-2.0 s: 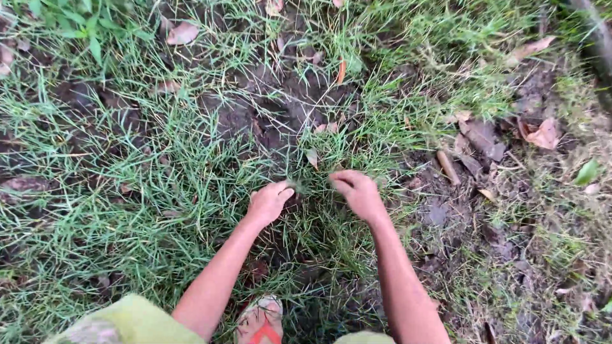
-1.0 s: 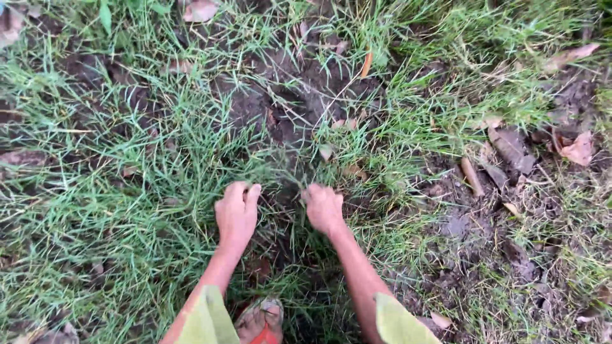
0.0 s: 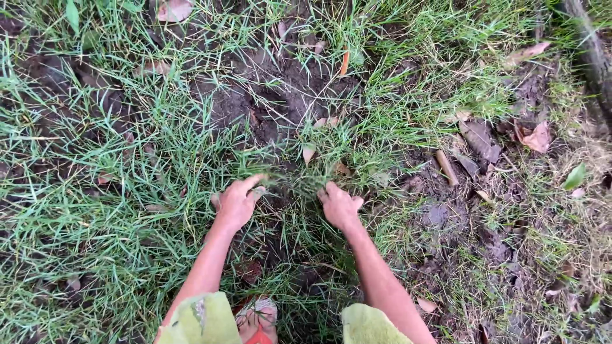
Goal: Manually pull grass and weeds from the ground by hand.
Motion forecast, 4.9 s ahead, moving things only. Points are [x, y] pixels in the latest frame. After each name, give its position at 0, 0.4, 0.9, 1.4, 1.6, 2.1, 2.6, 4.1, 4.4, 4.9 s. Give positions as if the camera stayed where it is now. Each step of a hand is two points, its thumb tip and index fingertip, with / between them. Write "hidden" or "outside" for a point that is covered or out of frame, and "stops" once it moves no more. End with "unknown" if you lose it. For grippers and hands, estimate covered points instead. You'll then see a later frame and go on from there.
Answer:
handful of green grass: [265, 179] [256, 174] [260, 176] [256, 212] [292, 245] [269, 152] [284, 160] [257, 163] [245, 167] [234, 157]
clump of grass with muddy roots: [314, 186] [370, 205] [354, 165] [369, 246] [396, 210] hidden hidden hidden hidden hidden
tuft of green grass: hidden hidden hidden hidden hidden [340, 150] [322, 151] [305, 181] [352, 160] hidden
left hand: [256, 191]/[259, 180] [257, 181]/[258, 189] [265, 184]/[264, 189] [257, 231]/[259, 234] [299, 251]/[294, 259] [289, 170]/[272, 153] [279, 173]/[279, 177] [254, 170]/[253, 164] [245, 181]/[240, 183] [239, 176]/[218, 151]
right hand: [320, 192]/[324, 195] [380, 216]/[377, 210] [353, 178]/[358, 180] [380, 264]/[384, 269] [404, 214]/[402, 210] [363, 168]/[369, 152] [328, 173]/[333, 176] [310, 183]/[317, 194] [334, 177]/[337, 175] [281, 163]/[285, 140]

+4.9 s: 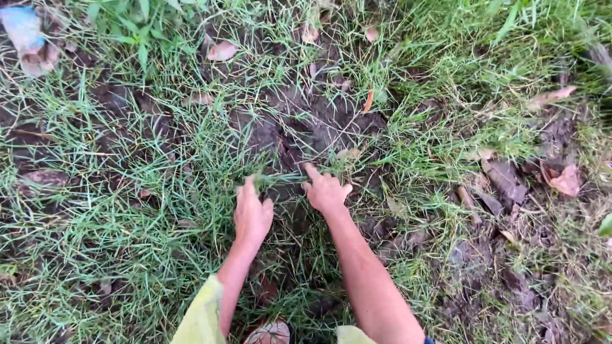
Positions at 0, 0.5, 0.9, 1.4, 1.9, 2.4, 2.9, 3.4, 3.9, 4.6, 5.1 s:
handful of green grass: [263, 180] [280, 178] [282, 185] [305, 198] [306, 202] [275, 174] [269, 156] [286, 159] [234, 164] [251, 192] [213, 193]
tuft of green grass: hidden hidden [342, 171] [337, 173] [365, 219] [392, 198] hidden hidden hidden hidden hidden
left hand: [266, 197]/[250, 173] [275, 186]/[269, 177] [286, 198]/[287, 201] [296, 212]/[295, 194] [297, 209]/[293, 202] [276, 184]/[264, 189] [266, 173]/[255, 153] [280, 172]/[278, 176] [254, 183]/[235, 176] [253, 201]/[255, 198] [217, 211]/[210, 198]
right hand: [304, 187]/[308, 166] [347, 220]/[346, 219] [386, 203]/[383, 193] [337, 186]/[339, 184] [375, 227]/[374, 229] [354, 181]/[352, 179] [328, 179]/[333, 184] [386, 210]/[381, 216] [368, 211]/[372, 219] [317, 187]/[316, 182] [257, 202]/[242, 179]

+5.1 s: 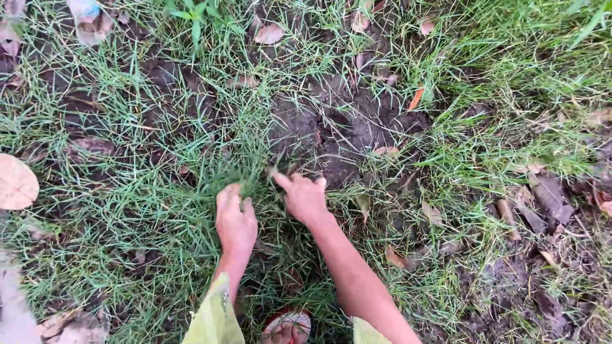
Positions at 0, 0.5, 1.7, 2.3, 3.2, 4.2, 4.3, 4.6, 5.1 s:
handful of green grass: [245, 183] [253, 168] [251, 278] [261, 196] [302, 211] [311, 147] [311, 150] [336, 183] [307, 180]
left hand: [247, 201]/[242, 186] [248, 189]/[242, 164] [225, 265]/[232, 265] [251, 219]/[247, 204] [281, 224]/[286, 214] [295, 158]/[299, 152] [295, 161]/[298, 156] [321, 197]/[322, 198] [307, 199]/[298, 176]
right hand: [286, 196]/[274, 171] [291, 215]/[293, 222] [256, 217]/[261, 213] [407, 240]/[407, 237] [348, 240]/[345, 237] [373, 237]/[380, 219] [372, 238]/[380, 218] [369, 234]/[378, 215] [382, 194]/[389, 185]

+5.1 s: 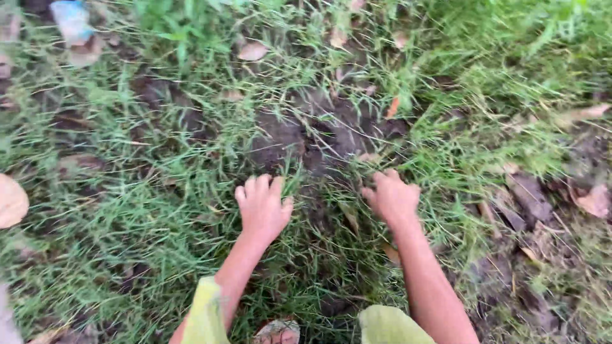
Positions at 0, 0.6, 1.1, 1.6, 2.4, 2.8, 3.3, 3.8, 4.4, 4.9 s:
handful of green grass: [292, 183] [297, 185] [310, 187] [301, 186] [298, 176] hidden hidden hidden hidden hidden
tuft of grass and weeds: hidden hidden hidden hidden hidden hidden [425, 167] [416, 179] [428, 185] [425, 206]
left hand: [293, 202]/[282, 180] [296, 207]/[286, 184] [300, 212]/[292, 188] [298, 209]/[288, 183] [291, 190]/[284, 168] [348, 187]/[352, 170] [392, 180]/[389, 174] [416, 171]/[416, 163] [366, 185]/[363, 186] [407, 200]/[416, 174]
right hand: [365, 192]/[371, 184] [360, 174]/[363, 176] [386, 201]/[377, 185] [379, 176]/[380, 177] [487, 271]/[480, 261] [466, 248]/[477, 246] [434, 187]/[437, 172] [420, 190]/[411, 181] [428, 187]/[423, 173] [439, 211]/[434, 209]

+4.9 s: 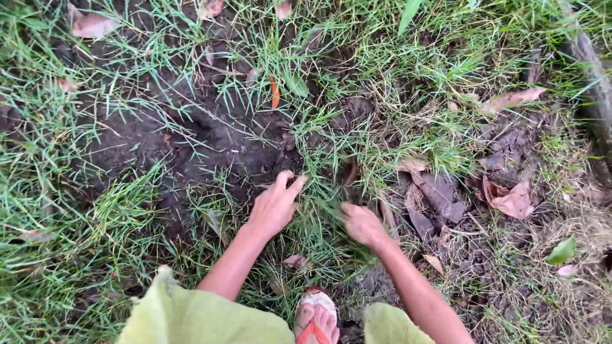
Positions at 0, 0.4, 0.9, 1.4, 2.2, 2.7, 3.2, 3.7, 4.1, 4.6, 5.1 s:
tuft of grass and weeds: [330, 208] [347, 164] [320, 171] [389, 228] hidden hidden hidden hidden hidden hidden hidden
narrow orange leaf: [274, 93] [274, 93] [274, 93] [274, 93] [274, 93] [274, 93] [274, 93] [274, 93] [274, 93] [274, 93] [273, 111]
left hand: [293, 205]/[306, 176] [302, 197]/[303, 203] [229, 181]/[223, 178] [307, 184]/[309, 147] [266, 159]/[259, 163] [292, 152]/[279, 125] [303, 150]/[309, 140] [265, 166]/[262, 164] [198, 178]/[185, 175] [193, 175]/[177, 169] [184, 190]/[150, 153]
right hand: [344, 214]/[343, 211] [329, 182]/[331, 164] [308, 180]/[312, 178] [399, 231]/[390, 206] [337, 225]/[338, 224] [318, 153]/[328, 140] [348, 192]/[343, 181] [313, 135]/[314, 128] [249, 130]/[250, 116] [324, 147]/[325, 144] [262, 89]/[270, 88]

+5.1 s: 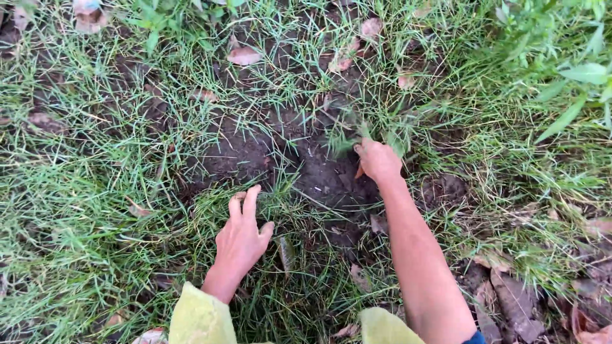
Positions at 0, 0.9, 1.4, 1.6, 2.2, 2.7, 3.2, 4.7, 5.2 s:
bunch of thin grass blades: hidden [289, 167] [243, 137] [197, 113] [329, 209] [352, 211] hidden hidden hidden
narrow orange leaf: [361, 170] [362, 240] [362, 240] [362, 240] [362, 240] [362, 240] [362, 240] hidden hidden
left hand: [269, 226]/[254, 185] [288, 148]/[288, 147] [257, 166]/[248, 156] [209, 145]/[186, 106] [311, 201]/[309, 202] [339, 227]/[331, 214] [216, 296]/[205, 286] [187, 146]/[185, 149] [239, 223]/[240, 224]
right hand: [356, 148]/[362, 149] [363, 216]/[361, 209] [350, 200]/[348, 202] [353, 202]/[350, 203] [352, 198]/[350, 200] [360, 202]/[351, 194] [368, 224]/[370, 205] [303, 181]/[303, 181] [316, 163]/[320, 163]

